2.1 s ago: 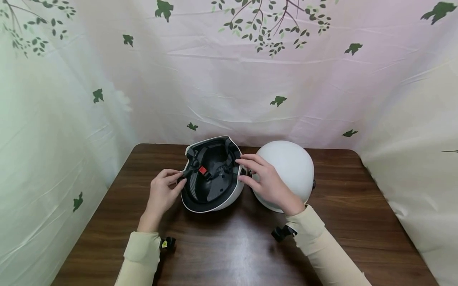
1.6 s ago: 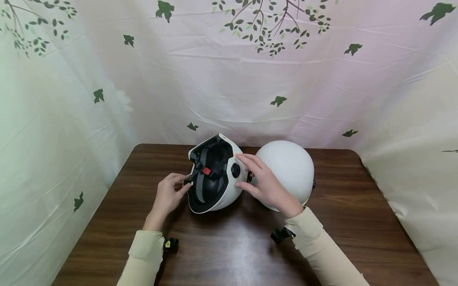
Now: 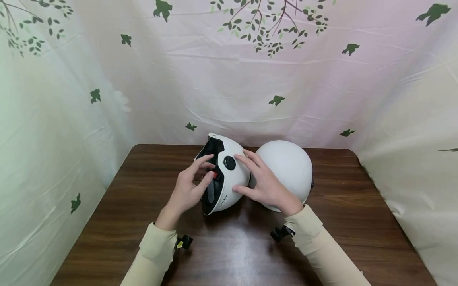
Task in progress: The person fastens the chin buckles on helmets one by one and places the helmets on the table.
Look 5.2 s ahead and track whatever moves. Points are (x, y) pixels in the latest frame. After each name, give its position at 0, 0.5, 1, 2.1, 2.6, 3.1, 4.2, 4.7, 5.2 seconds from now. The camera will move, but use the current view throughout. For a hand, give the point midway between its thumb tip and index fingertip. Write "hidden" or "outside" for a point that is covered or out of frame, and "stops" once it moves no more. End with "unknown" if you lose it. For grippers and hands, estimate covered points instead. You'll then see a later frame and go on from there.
white helmet with chin strap: (223, 174) (222, 175) (222, 174) (219, 173) (220, 172) (219, 171) (212, 173) (212, 174) (213, 177)
left hand: (216, 166) (229, 170) (227, 167) (200, 157) (192, 159) (189, 159) (182, 167) (184, 171) (194, 175)

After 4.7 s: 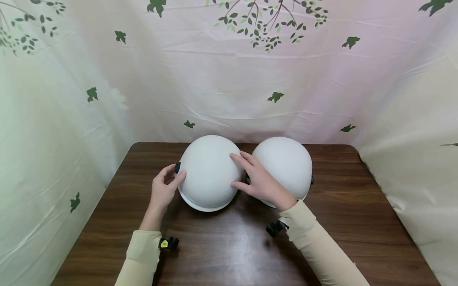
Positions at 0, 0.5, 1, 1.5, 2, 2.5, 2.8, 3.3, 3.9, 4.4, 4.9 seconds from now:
left hand: (182, 169) (192, 173) (215, 174) (213, 170) (212, 168) (253, 186) (259, 184) (261, 182) stops
right hand: (234, 170) (232, 172) (251, 166) (282, 163) (283, 164) (284, 165) (284, 165) (285, 165) (293, 164) (299, 162) (307, 160)

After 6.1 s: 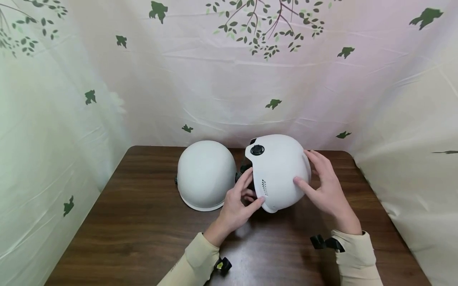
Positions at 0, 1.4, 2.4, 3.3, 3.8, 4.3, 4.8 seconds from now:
white helmet with chin strap: (280, 172) (278, 173) (280, 177) (280, 177) (283, 182) stops
left hand: (263, 185) (274, 196) (251, 190) (243, 184) (245, 183) (249, 182) (247, 178)
right hand: (305, 167) (302, 168) (317, 165) (320, 169) (323, 165) (301, 162) (262, 173)

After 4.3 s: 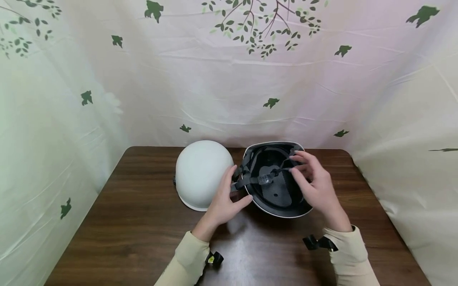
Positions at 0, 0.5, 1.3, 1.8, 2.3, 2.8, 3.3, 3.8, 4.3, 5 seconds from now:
left hand: (247, 181) (246, 178) (246, 176) (244, 175) (242, 170) (240, 167) (240, 165) (242, 165) (243, 163) (248, 171)
right hand: (299, 161) (260, 173) (255, 178) (258, 179) (262, 185) (259, 189) (263, 175) (260, 176) (259, 179) (261, 180)

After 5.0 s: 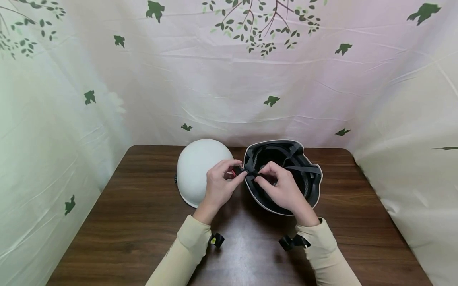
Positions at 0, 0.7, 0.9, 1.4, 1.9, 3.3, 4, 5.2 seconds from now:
right hand: (261, 178) (261, 170) (262, 169) (261, 169) (260, 168) (257, 172) (256, 173) (260, 169)

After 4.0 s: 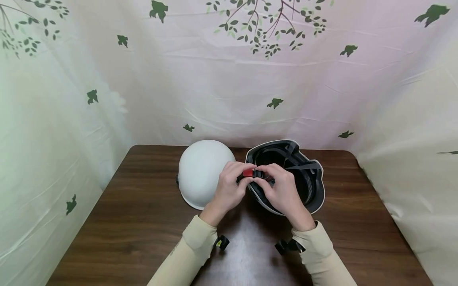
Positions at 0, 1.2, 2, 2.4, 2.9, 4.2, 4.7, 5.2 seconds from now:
right hand: (259, 176) (263, 171) (263, 173) (262, 174) (262, 175) (263, 178) (268, 176) (279, 175)

